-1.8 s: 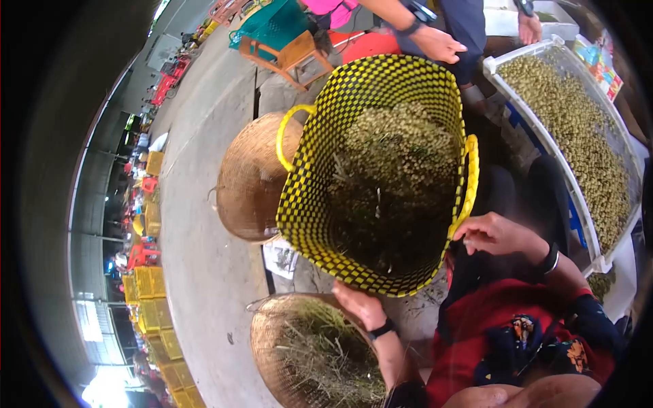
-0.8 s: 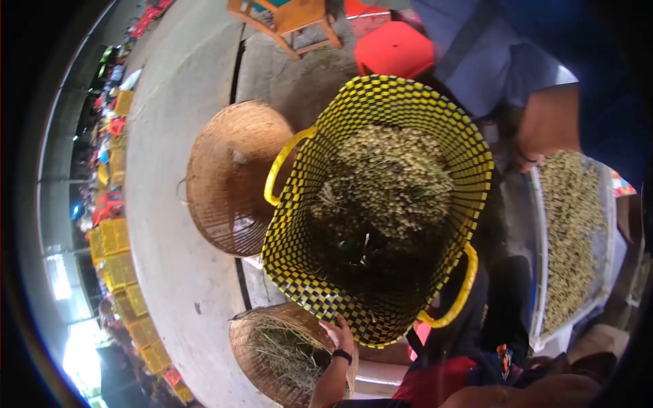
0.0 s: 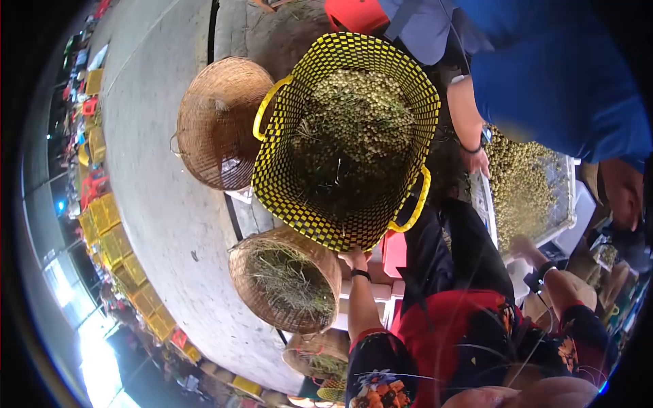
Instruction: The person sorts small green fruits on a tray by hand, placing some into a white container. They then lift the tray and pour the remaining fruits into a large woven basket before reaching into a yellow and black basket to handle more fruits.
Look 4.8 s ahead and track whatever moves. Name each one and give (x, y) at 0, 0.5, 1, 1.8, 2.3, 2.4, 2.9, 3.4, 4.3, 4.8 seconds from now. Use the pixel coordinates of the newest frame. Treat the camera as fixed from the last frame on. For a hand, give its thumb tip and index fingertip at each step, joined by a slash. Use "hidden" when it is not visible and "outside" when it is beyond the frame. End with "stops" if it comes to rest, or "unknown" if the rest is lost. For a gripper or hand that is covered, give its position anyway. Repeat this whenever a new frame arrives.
yellow and black woven basket: (345, 143) (349, 141) (349, 141) (332, 151) (294, 181) (290, 182) (316, 264) stops
white plastic mesh tray: (525, 194) (525, 194) (525, 194) (525, 194) (525, 194) (525, 194) (387, 107) (335, 85) (356, 82) (372, 66)
left hand: (352, 242)/(345, 243) (357, 247)/(344, 246) (354, 247)/(358, 253) (380, 249)/(381, 249) (346, 253)/(368, 250) (330, 252)/(344, 249) (311, 267)/(333, 252) (249, 232)/(240, 222) (232, 203)/(220, 200) (243, 192)/(234, 190)
right hand: (512, 238)/(510, 242) (494, 234)/(490, 239) (479, 259)/(475, 264) (479, 306)/(474, 306) (504, 304)/(498, 310) (493, 309)/(486, 306) (523, 267)/(497, 251) (412, 265)/(395, 255) (388, 226)/(387, 213) (396, 225)/(372, 214)

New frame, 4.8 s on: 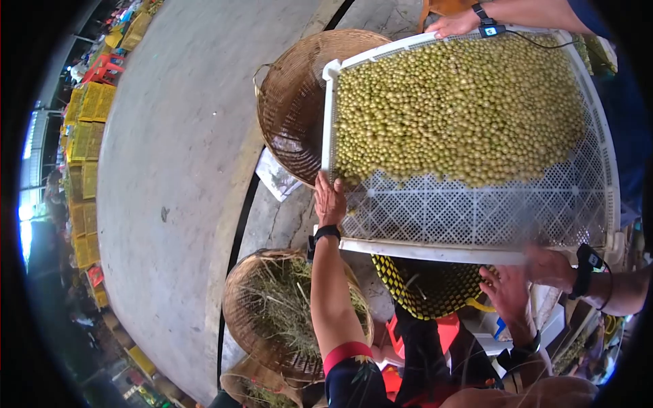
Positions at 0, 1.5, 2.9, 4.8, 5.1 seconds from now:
white plastic mesh tray: (469, 143) (477, 146) (480, 150) (508, 168) (508, 168)
left hand: (339, 178)/(320, 171) (338, 178)/(323, 174) (347, 193)/(343, 190) (382, 316)/(383, 318) (401, 362)/(401, 364)
right hand: (522, 265)/(501, 254) (525, 288)/(502, 258) (490, 302)/(507, 249) (494, 356)/(493, 342) (533, 383)/(537, 372)

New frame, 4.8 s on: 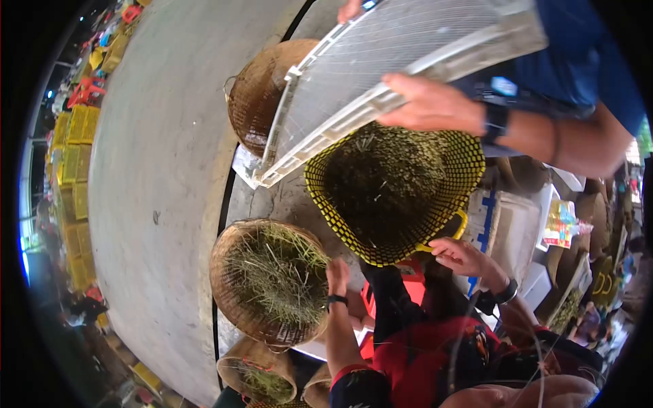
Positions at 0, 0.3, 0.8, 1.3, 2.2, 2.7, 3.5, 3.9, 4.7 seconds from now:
yellow and black woven basket: (393, 184) (393, 184) (393, 184) (393, 184) (393, 184) (393, 184) (265, 63) (278, 93) (282, 96)
white plastic mesh tray: (393, 71) (393, 71) (393, 71) (393, 71) (470, 148) (488, 191) stops
left hand: (338, 259)/(341, 263) (371, 313)/(372, 316) (511, 291)/(508, 290) (443, 316)/(433, 314) (402, 217)/(376, 205) (407, 350)/(404, 348) (225, 229)/(237, 234) (221, 206)/(220, 186) (187, 147)/(176, 150)
right hand: (439, 260)/(433, 244) (508, 294)/(505, 276) (567, 266)/(564, 262) (493, 310)/(486, 314) (512, 298)/(504, 292) (372, 368)/(368, 368) outside (339, 234)/(346, 250) (342, 141)/(329, 146)

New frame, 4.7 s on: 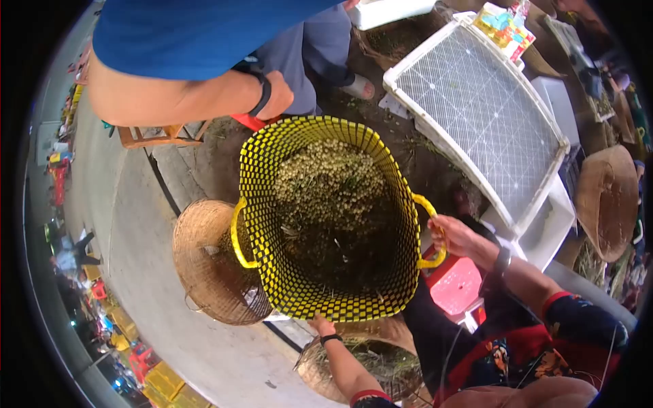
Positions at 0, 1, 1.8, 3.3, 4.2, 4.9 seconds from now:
yellow and black woven basket: (330, 219) (345, 232) (341, 225) stops
bunch of green fruit on stems: hidden hidden hidden (347, 241) (342, 260) (357, 301)
left hand: (315, 309)/(307, 318) (317, 320)/(312, 320) (317, 268)/(312, 272) (342, 249)/(331, 249) (342, 266)/(340, 273) (346, 346)/(348, 337)
right hand: (432, 216)/(431, 227) (478, 312)/(476, 296) (372, 263)/(377, 271) (360, 252)/(357, 254) (354, 273)/(352, 275) (378, 349)/(381, 328)

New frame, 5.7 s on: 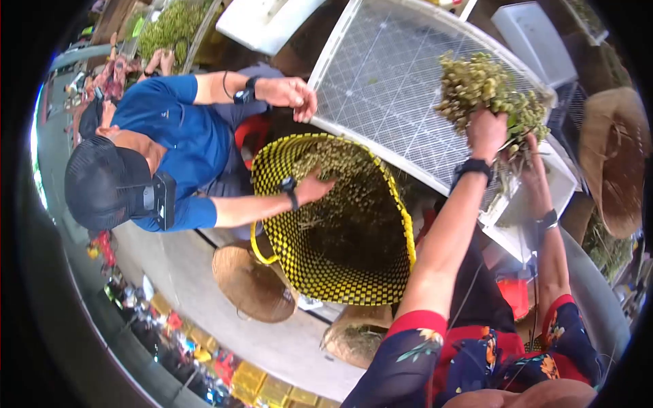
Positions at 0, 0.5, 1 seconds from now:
bunch of green fruit on stems: (490, 100) (474, 111) (474, 111)
left hand: (502, 113)/(489, 114) (475, 179)/(469, 162) (325, 249)/(323, 247)
right hand: (530, 135)/(518, 133) (529, 159)/(526, 137) (335, 252)/(335, 242)

